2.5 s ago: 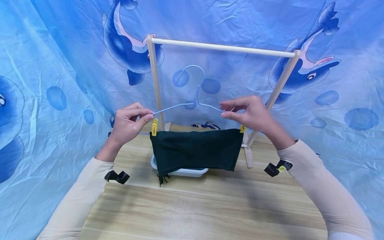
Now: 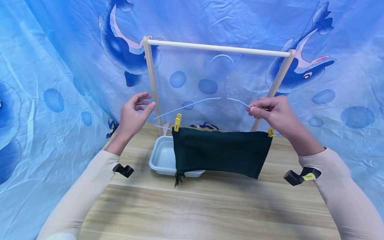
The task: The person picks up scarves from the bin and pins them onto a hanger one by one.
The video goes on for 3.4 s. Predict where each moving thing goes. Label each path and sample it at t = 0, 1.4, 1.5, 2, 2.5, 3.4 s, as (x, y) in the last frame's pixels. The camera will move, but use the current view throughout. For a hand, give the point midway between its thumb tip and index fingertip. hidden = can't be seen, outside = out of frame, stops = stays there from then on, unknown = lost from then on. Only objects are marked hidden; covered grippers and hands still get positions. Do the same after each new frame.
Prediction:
light blue wire hanger: (224, 98) (254, 66) (254, 64) (246, 62) (239, 69) (233, 78)
dark green scarf: (221, 152) (244, 128) (243, 126) (238, 121) (234, 122) (230, 127)
yellow clothespin: (178, 123) (205, 86) (206, 84) (204, 81) (203, 85) (201, 91)
yellow clothespin: (271, 132) (298, 115) (296, 113) (285, 106) (275, 111) (267, 118)
right hand: (247, 108) (277, 81) (275, 79) (264, 75) (256, 81) (250, 91)

